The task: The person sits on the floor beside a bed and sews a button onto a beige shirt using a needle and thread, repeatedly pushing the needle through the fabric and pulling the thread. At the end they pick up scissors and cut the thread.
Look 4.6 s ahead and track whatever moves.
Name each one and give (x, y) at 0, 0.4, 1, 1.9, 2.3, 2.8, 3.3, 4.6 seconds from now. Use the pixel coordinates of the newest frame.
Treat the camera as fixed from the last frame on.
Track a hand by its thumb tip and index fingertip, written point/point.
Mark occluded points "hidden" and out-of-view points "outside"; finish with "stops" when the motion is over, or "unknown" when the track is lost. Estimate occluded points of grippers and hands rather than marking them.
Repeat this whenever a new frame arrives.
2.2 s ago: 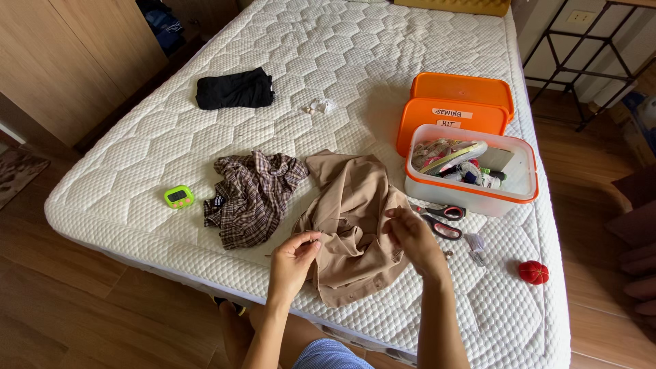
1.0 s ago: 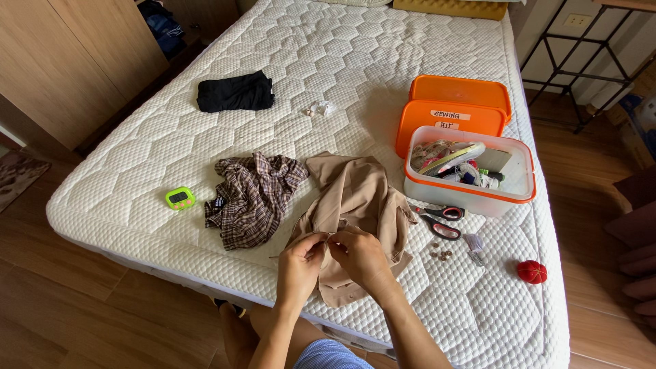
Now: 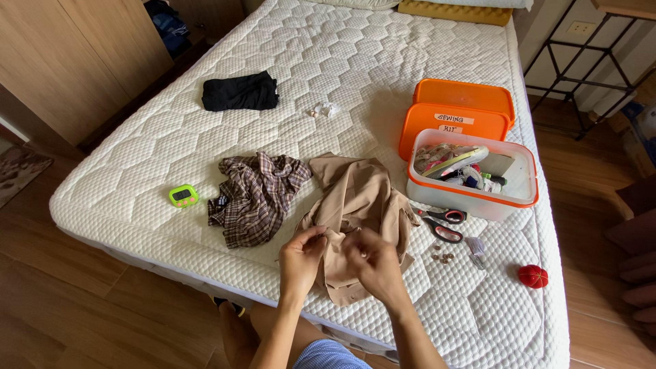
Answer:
sewing needle with thread: hidden hidden hidden hidden (339, 249) (369, 231) (370, 235) (360, 229)
left hand: (326, 239)/(325, 229) (326, 234)/(325, 222) (339, 233)/(337, 221) (344, 228)/(342, 216) (334, 219)/(332, 207) (334, 220)/(331, 209) (331, 222)/(328, 212) (323, 223)/(319, 212)
right hand: (347, 249)/(342, 245) (326, 254)/(326, 257) (333, 239)/(329, 232) (351, 241)/(342, 236) (348, 256)/(344, 255) (385, 231)/(380, 230) (402, 227)/(396, 228) (372, 221)/(371, 225)

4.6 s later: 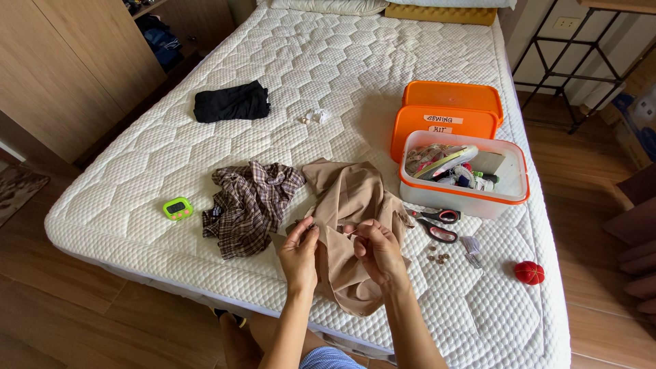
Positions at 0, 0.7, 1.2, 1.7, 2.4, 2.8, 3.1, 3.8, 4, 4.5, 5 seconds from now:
sewing needle with thread: (352, 234) (346, 231) (323, 253) (321, 242) (341, 262) (357, 264) (359, 268) (380, 256) (388, 247) (398, 220) (391, 214)
left hand: (315, 229)/(311, 218) (316, 229)/(311, 218) (314, 227)/(310, 216) (314, 226)/(310, 216) (311, 226)/(306, 215) (311, 228)/(307, 217) (301, 229)/(302, 220) (306, 240)/(307, 228) (310, 239)/(314, 231) (315, 244)/(321, 237) (322, 235)/(322, 234)
right hand: (363, 224)/(362, 229) (356, 225)/(351, 230) (323, 258)/(327, 238) (323, 246)/(323, 240) (344, 265)/(340, 264) (364, 266)/(359, 262) (365, 273)/(361, 269) (391, 258)/(384, 258) (402, 250)/(395, 250) (406, 221)/(398, 225) (399, 213)/(390, 216)

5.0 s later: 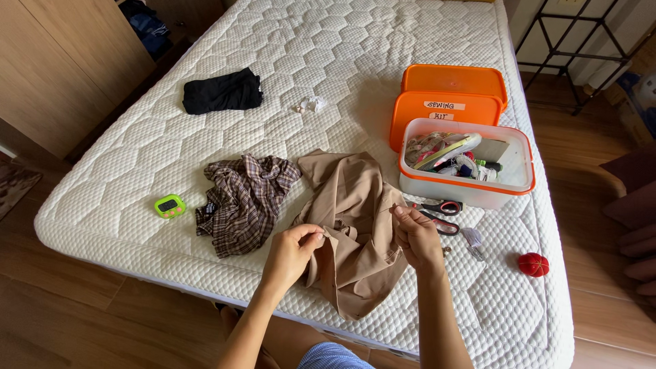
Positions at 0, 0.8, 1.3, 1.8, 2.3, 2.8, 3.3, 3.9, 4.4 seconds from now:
sewing needle with thread: (393, 209) (354, 225) (347, 235) (327, 242) (327, 242) (327, 240) (329, 238) (335, 245) (331, 248)
left hand: (320, 234)/(321, 233) (325, 237)/(326, 227) (321, 236)/(322, 233) (321, 237)/(323, 233) (321, 237)/(323, 231) (319, 238)/(324, 220) (323, 244)/(329, 221) (329, 273)/(322, 280) (311, 245)/(334, 251)
right hand: (401, 209)/(391, 211) (357, 231)/(362, 221) (353, 237)/(348, 237) (330, 249)/(331, 243) (331, 250)/(330, 243) (330, 246)/(327, 243) (330, 241)/(325, 241) (334, 245)/(330, 243) (333, 251)/(333, 248)

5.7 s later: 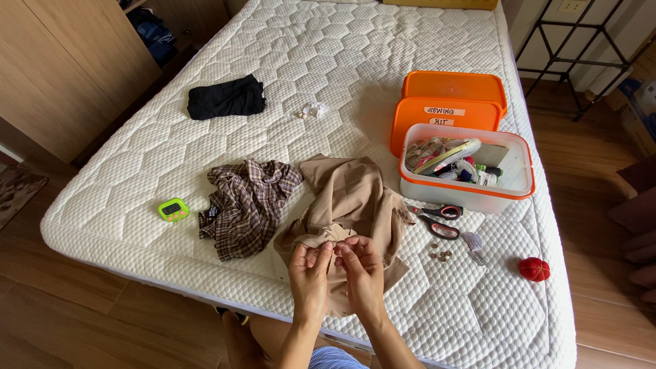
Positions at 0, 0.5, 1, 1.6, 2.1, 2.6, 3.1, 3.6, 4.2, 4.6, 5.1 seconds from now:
sewing needle with thread: (337, 246) (333, 244) (338, 240) (334, 247) (361, 232) (420, 211) (423, 212) (320, 244) (326, 243) (335, 242) (353, 236)
left hand: (326, 245)/(326, 240) (328, 246)/(327, 239) (317, 247)/(320, 243) (316, 249)/(319, 240) (313, 248)/(311, 238) (308, 247)/(307, 237) (308, 245)/(306, 236) (315, 247)/(313, 238) (318, 249)/(316, 237) (322, 254)/(315, 236) (320, 255)/(313, 240)
right hand: (346, 248)/(346, 243) (335, 247)/(333, 243) (345, 238)/(342, 238) (341, 243)/(337, 242) (370, 229)/(367, 227) (431, 206)/(430, 208) (430, 208)/(427, 211) (321, 250)/(322, 242) (331, 246)/(332, 245) (339, 244)/(339, 244) (360, 237)/(357, 238)

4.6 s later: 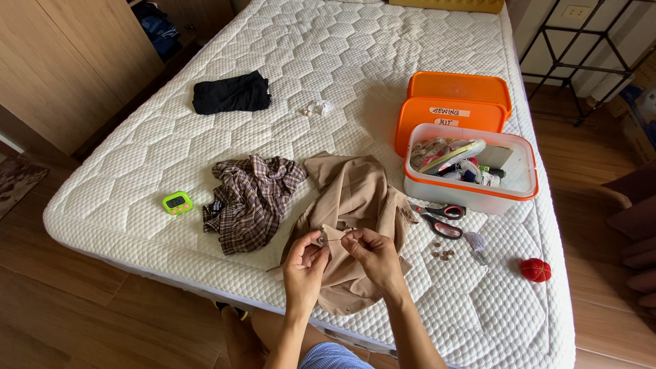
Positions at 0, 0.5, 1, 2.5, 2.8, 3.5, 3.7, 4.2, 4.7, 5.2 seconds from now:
sewing needle with thread: (340, 239) (358, 234) (374, 234) (382, 251) (384, 254) (387, 257) (390, 255) (396, 242) (369, 238) (337, 242)
right hand: (345, 241)/(344, 241) (366, 235)/(362, 236) (382, 231)/(378, 232) (389, 251)/(387, 252) (391, 254)/(391, 256) (394, 257)/(393, 258) (399, 253)/(397, 254) (399, 236)/(398, 242) (376, 231)/(369, 229) (345, 247)/(342, 241)

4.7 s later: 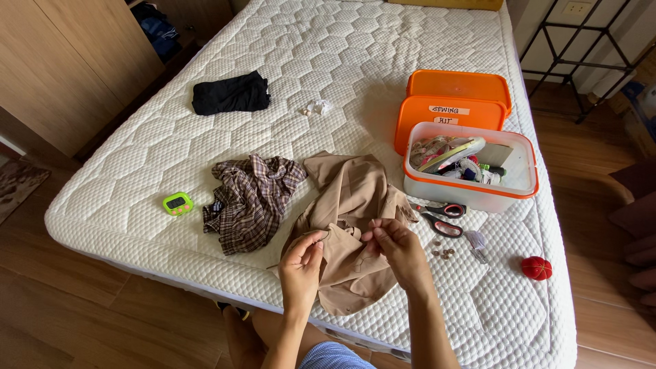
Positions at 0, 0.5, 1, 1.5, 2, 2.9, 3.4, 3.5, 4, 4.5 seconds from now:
sewing needle with thread: (368, 236) (336, 241) (331, 243) (330, 243) (334, 235) (331, 241) (326, 282) (324, 287) (334, 250) (335, 250)
right hand: (375, 229)/(368, 228) (344, 245)/(341, 240) (338, 252)/(335, 241) (339, 253)/(333, 241) (336, 241)/(341, 231) (333, 243)/(334, 238) (331, 286)/(326, 292) (325, 284)/(319, 286) (332, 247)/(329, 244) (327, 246)/(325, 239)

